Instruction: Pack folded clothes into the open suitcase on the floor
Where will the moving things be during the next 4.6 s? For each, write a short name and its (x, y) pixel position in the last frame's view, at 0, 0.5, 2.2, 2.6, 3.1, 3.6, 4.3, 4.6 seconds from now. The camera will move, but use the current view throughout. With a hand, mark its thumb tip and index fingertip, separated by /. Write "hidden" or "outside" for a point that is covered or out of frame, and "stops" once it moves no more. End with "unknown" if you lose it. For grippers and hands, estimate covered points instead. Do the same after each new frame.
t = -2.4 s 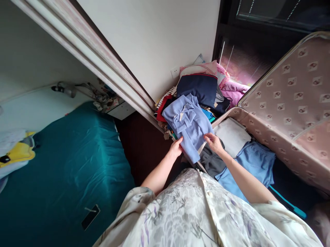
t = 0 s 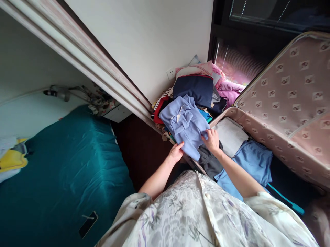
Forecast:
lavender-blue folded garment: (186, 126) (185, 125) (181, 122) (185, 125) (184, 126) (179, 120) stops
left hand: (185, 142)/(184, 141) (185, 144)/(184, 142) (179, 117)/(177, 109) (180, 111)/(181, 107) (154, 89)/(158, 93) (161, 105)/(160, 100) (168, 119)/(168, 115) (171, 121)/(170, 115)
right hand: (204, 135)/(205, 131) (205, 140)/(203, 138) (210, 123)/(215, 124) (209, 134)/(208, 138) (211, 145)/(211, 147) (208, 137)/(210, 138) (186, 113)/(185, 111) (186, 114)/(186, 114)

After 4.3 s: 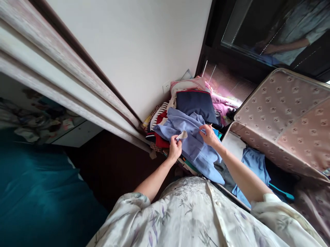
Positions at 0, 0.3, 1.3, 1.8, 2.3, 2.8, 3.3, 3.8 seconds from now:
lavender-blue folded garment: (192, 141) (193, 141) (196, 142) (202, 145) (187, 135) stops
left hand: (180, 141)/(179, 137) (184, 144)/(181, 136) (207, 174)/(213, 167) (213, 170)/(217, 165) (182, 143)/(180, 144) (160, 131)/(157, 129) (164, 130)/(162, 123) (169, 126)/(170, 121)
right hand: (200, 133)/(198, 130) (200, 134)/(199, 134) (224, 149)/(221, 148) (230, 152)/(226, 146) (189, 117)/(191, 119) (187, 123)/(189, 115) (176, 119)/(173, 117) (179, 121)/(173, 117)

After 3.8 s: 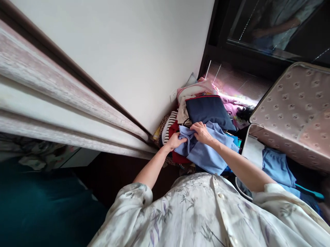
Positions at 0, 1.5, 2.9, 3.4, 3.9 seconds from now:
lavender-blue folded garment: (206, 148) (213, 148) stops
left hand: (188, 140)/(186, 134) (208, 148)/(210, 145) (208, 152)/(213, 150) (209, 148)/(216, 140) (216, 144)/(218, 141)

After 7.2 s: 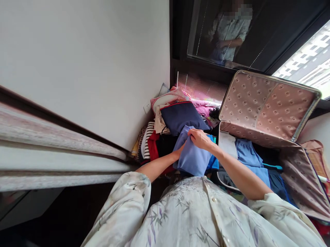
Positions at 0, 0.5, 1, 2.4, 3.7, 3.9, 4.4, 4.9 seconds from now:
lavender-blue folded garment: (193, 152) (194, 151) (194, 151) (192, 154) (201, 154) (213, 153) (203, 152) (198, 152)
right hand: (192, 137)/(187, 138) (191, 139)/(185, 139) (191, 137)/(188, 129) (194, 140)/(192, 137) (221, 158)/(218, 154) (229, 167)/(224, 158) (216, 169)/(211, 160) (219, 163)/(217, 156)

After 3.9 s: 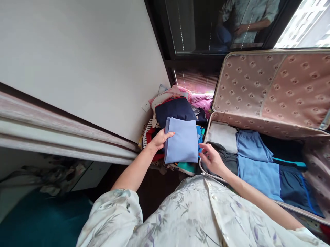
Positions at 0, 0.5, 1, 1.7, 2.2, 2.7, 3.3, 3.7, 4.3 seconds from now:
lavender-blue folded garment: (181, 141) (182, 142) (178, 142) (234, 151) (293, 156) (287, 144) (280, 146) (283, 147) (283, 147)
left hand: (174, 134)/(174, 130) (172, 145)/(171, 144) (170, 150)/(170, 145) (215, 154)/(214, 147) (273, 160)/(266, 154) (271, 151)/(269, 142) (272, 157)/(272, 148) (242, 157)/(244, 153) (175, 141)/(169, 136)
right hand: (199, 154)/(196, 146) (194, 157)/(190, 149) (197, 152)/(199, 146) (247, 163)/(248, 155) (304, 166)/(299, 157) (293, 153)/(299, 146) (277, 148)/(278, 142) (283, 158)/(285, 152) (225, 157)/(224, 151)

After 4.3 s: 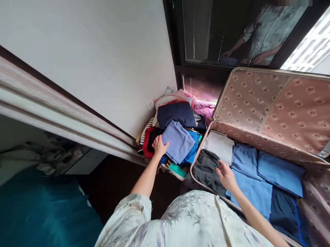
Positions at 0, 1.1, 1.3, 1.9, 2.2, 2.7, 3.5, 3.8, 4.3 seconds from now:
periwinkle folded garment: (177, 141) (203, 161) (221, 166) (290, 203) (285, 203) (284, 202) (289, 204) (293, 206) (287, 208)
right hand: (217, 168)/(217, 162) (243, 167)/(225, 157) (280, 179)/(260, 155) (306, 216)/(298, 205) (303, 219)/(308, 214) (291, 231)/(286, 204) (292, 217)/(283, 207) (303, 230)/(287, 212) (283, 217)/(279, 194)

